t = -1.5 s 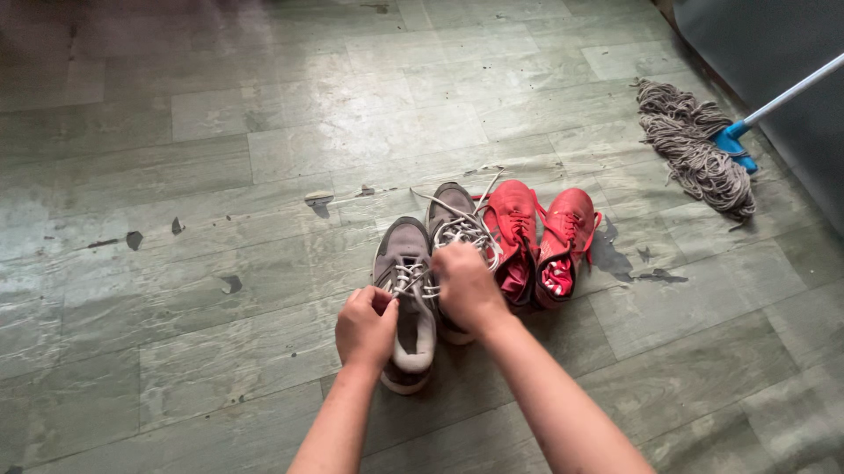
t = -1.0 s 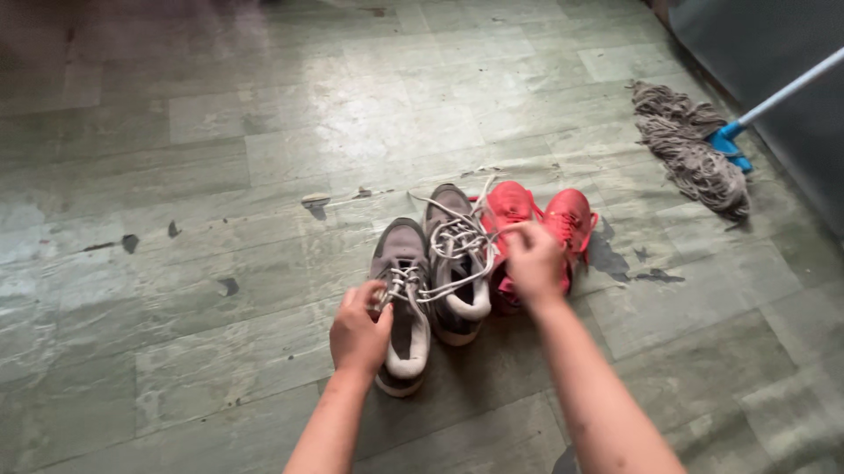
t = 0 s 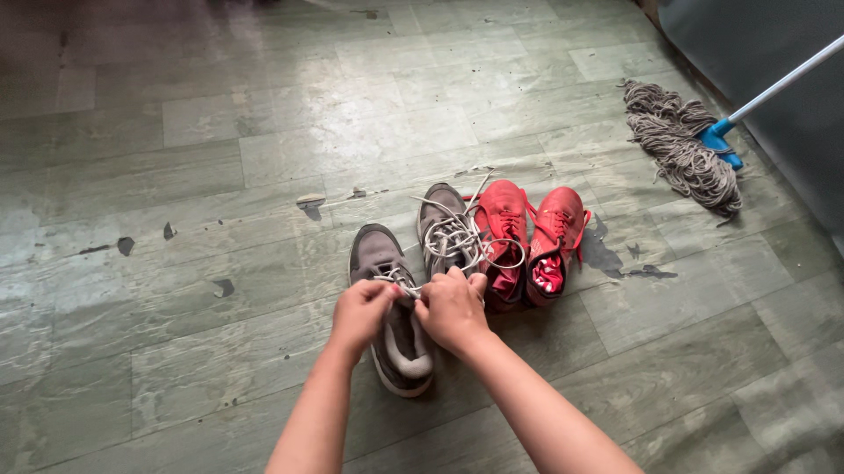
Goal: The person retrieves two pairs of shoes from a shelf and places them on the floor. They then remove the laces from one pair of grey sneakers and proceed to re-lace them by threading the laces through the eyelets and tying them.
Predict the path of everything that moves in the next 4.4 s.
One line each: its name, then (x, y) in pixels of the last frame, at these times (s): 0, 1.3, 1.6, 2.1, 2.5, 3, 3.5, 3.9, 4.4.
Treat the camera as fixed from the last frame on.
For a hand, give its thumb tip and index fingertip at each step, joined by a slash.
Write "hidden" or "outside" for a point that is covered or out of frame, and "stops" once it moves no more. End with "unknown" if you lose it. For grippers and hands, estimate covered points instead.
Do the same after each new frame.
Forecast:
off-white shoelace: (409, 288) (413, 286) (408, 283) (401, 270) (393, 274) (397, 281) (382, 298) (325, 299) (333, 298)
left hand: (392, 289)/(398, 293) (389, 295)/(388, 281) (390, 287)/(386, 288) (386, 272)/(389, 276) (349, 262)/(351, 260) (393, 299)/(389, 291) (289, 249)/(288, 248) (402, 287)/(385, 265) (394, 291)/(384, 291)
right hand: (417, 304)/(426, 307) (418, 301)/(427, 305) (413, 300)/(424, 304) (412, 300)/(423, 305) (419, 301)/(428, 305) (414, 296)/(423, 301) (425, 294)/(433, 300) (415, 304)/(425, 310) (417, 292)/(413, 281)

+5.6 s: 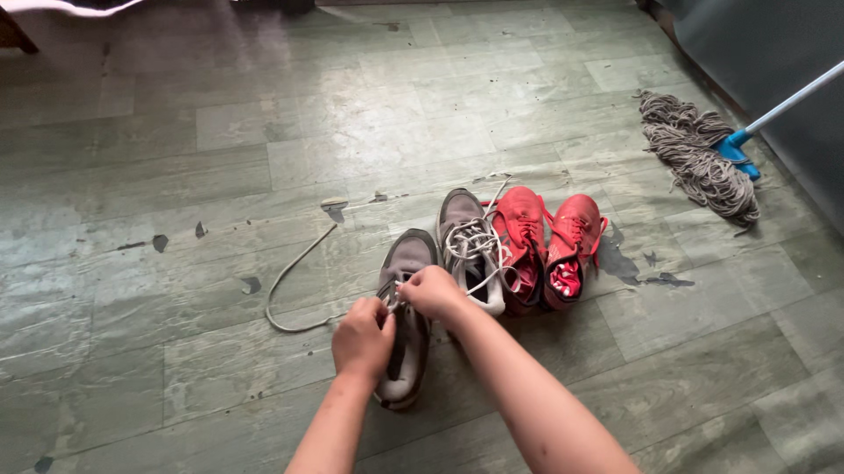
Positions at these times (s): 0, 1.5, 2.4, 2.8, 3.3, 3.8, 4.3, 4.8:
grey sneaker: (405, 320) (402, 329) (402, 326) (405, 326) (405, 322) (398, 332) (400, 343) (391, 335)
off-white shoelace: (338, 316) (393, 301) (385, 289) (395, 293) (389, 288) (319, 339) (321, 339) (297, 330)
left hand: (393, 316)/(384, 317) (383, 298)/(379, 302) (370, 277)/(370, 280) (362, 287)/(373, 262) (368, 279)/(366, 278) (388, 292)/(378, 284) (295, 271)/(303, 272) (400, 333)/(376, 324)
right hand: (397, 289)/(405, 297) (426, 320)/(436, 324) (425, 313)/(436, 316) (426, 311)/(437, 314) (427, 308)/(437, 314) (412, 321)/(422, 326) (424, 329)/(433, 329) (408, 308)/(416, 304)

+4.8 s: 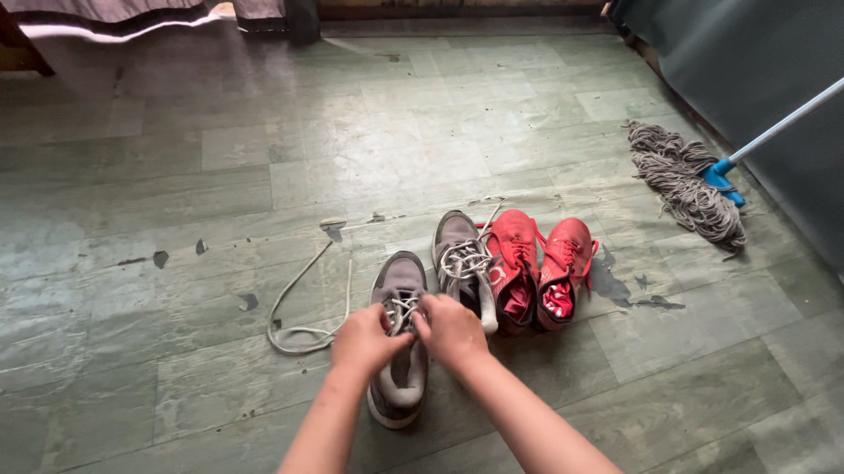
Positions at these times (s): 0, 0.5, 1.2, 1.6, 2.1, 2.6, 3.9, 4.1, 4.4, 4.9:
off-white shoelace: (307, 332) (314, 331) (325, 325) (322, 324) (333, 320) (326, 319) (386, 303) (398, 290) (399, 292) (400, 298)
left hand: (408, 340)/(384, 330) (392, 327)/(382, 329) (386, 326)/(377, 328) (388, 325)/(380, 326) (384, 325)/(375, 327) (384, 324)/(375, 326) (380, 323)/(372, 326) (376, 318)/(369, 321) (375, 324)/(369, 310) (379, 316)/(390, 303)
right hand: (417, 315)/(424, 312) (410, 320)/(412, 318) (427, 272)/(424, 281) (398, 315)/(405, 318) (458, 268)/(460, 268) (404, 309)/(404, 310) (469, 273)/(470, 271) (436, 283)/(442, 255) (402, 326)/(417, 329) (405, 332)/(409, 330)

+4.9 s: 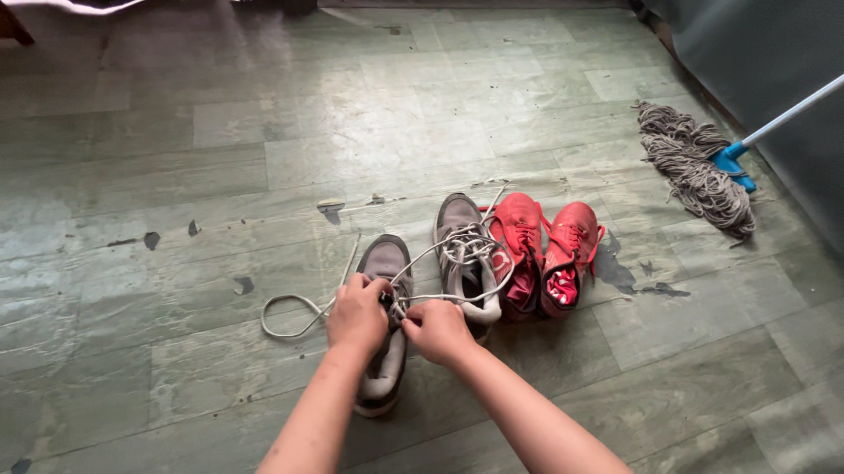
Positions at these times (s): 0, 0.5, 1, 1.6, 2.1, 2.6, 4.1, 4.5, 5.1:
off-white shoelace: (400, 287) (396, 286) (398, 299) (383, 283) (373, 289) (327, 305) (331, 312) (301, 314) (321, 307)
left hand: (378, 305)/(389, 292) (383, 301)/(382, 295) (385, 299)/(384, 290) (346, 275)/(337, 258) (341, 268)/(344, 267) (377, 298)/(390, 287) (281, 275)/(265, 269) (392, 324)/(372, 313) (377, 323)/(373, 319)
right hand: (403, 322)/(407, 320) (398, 322)/(408, 322) (407, 317)/(418, 322) (416, 315)/(424, 321) (415, 316)/(424, 320) (411, 315)/(420, 318) (411, 315)/(421, 319) (406, 317)/(395, 291) (406, 293)/(408, 290)

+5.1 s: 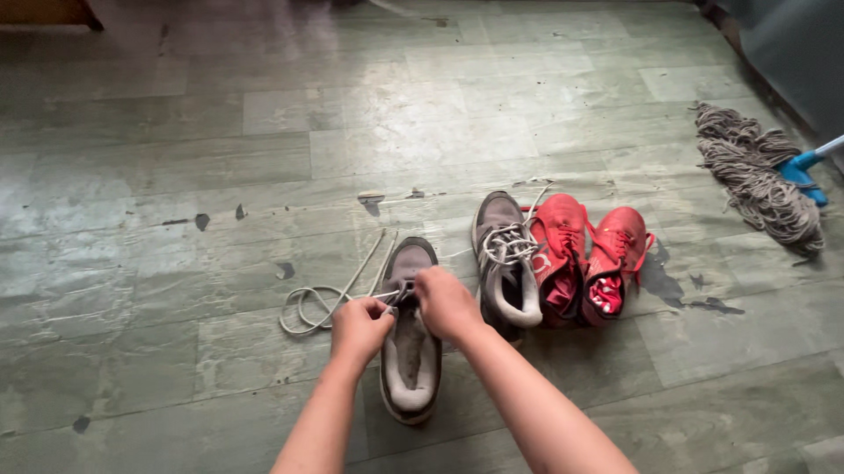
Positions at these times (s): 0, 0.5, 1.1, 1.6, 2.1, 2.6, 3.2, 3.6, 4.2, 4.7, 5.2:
grey sneaker: (410, 330) (404, 327) (405, 327) (411, 327) (413, 331) (410, 330) (389, 329) (394, 305) (403, 313) stops
off-white shoelace: (335, 299) (334, 303) (354, 293) (370, 294) (382, 294) (443, 288) (431, 279) (410, 268) (352, 273) (301, 273) (309, 281)
left hand: (389, 316)/(386, 312) (387, 317)/(383, 309) (388, 318)/(384, 309) (393, 319)/(389, 310) (397, 321)/(393, 311) (394, 319)/(390, 313) (365, 302)/(359, 299) (355, 279)/(357, 278) (287, 267)/(296, 264) (358, 286)/(368, 258) (373, 278)/(372, 280)
right hand: (418, 288)/(420, 285) (420, 288)/(418, 291) (439, 270)/(435, 241) (456, 260)/(457, 261) (431, 302)/(427, 292) (505, 253)/(511, 256) (401, 339)/(425, 327) (425, 307)/(438, 310) (432, 304)/(447, 308) (428, 304)/(435, 305) (433, 302)/(440, 304)

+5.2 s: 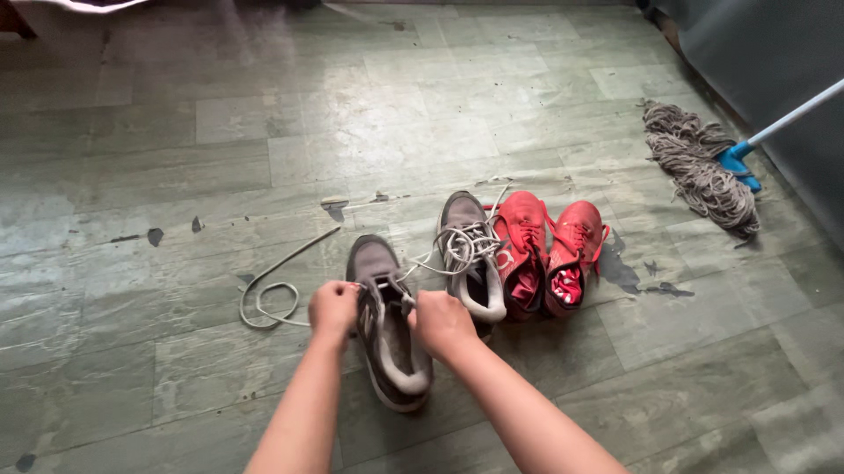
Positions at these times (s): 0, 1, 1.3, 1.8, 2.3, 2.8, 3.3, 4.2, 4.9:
grey sneaker: (388, 323) (391, 325) (392, 326) (392, 324) (393, 324) (397, 322) (375, 307) (343, 309) (197, 362)
off-white shoelace: (285, 294) (282, 306) (278, 308) (272, 302) (279, 302) (290, 305) (272, 299) (241, 286) (149, 383)
left hand: (353, 287)/(351, 290) (372, 300)/(368, 295) (343, 290)/(340, 296) (316, 290)/(309, 262) (361, 294)/(357, 295) (244, 291)/(242, 294) (231, 263)/(233, 259) (236, 330)/(226, 333) (127, 396)/(116, 390)
right hand: (416, 309)/(423, 311) (414, 315)/(423, 314) (418, 313)/(426, 313) (418, 315)/(428, 316) (419, 313)/(427, 315) (425, 310)/(434, 312) (394, 300)/(402, 302) (355, 299)/(362, 298) (219, 341)/(224, 339)

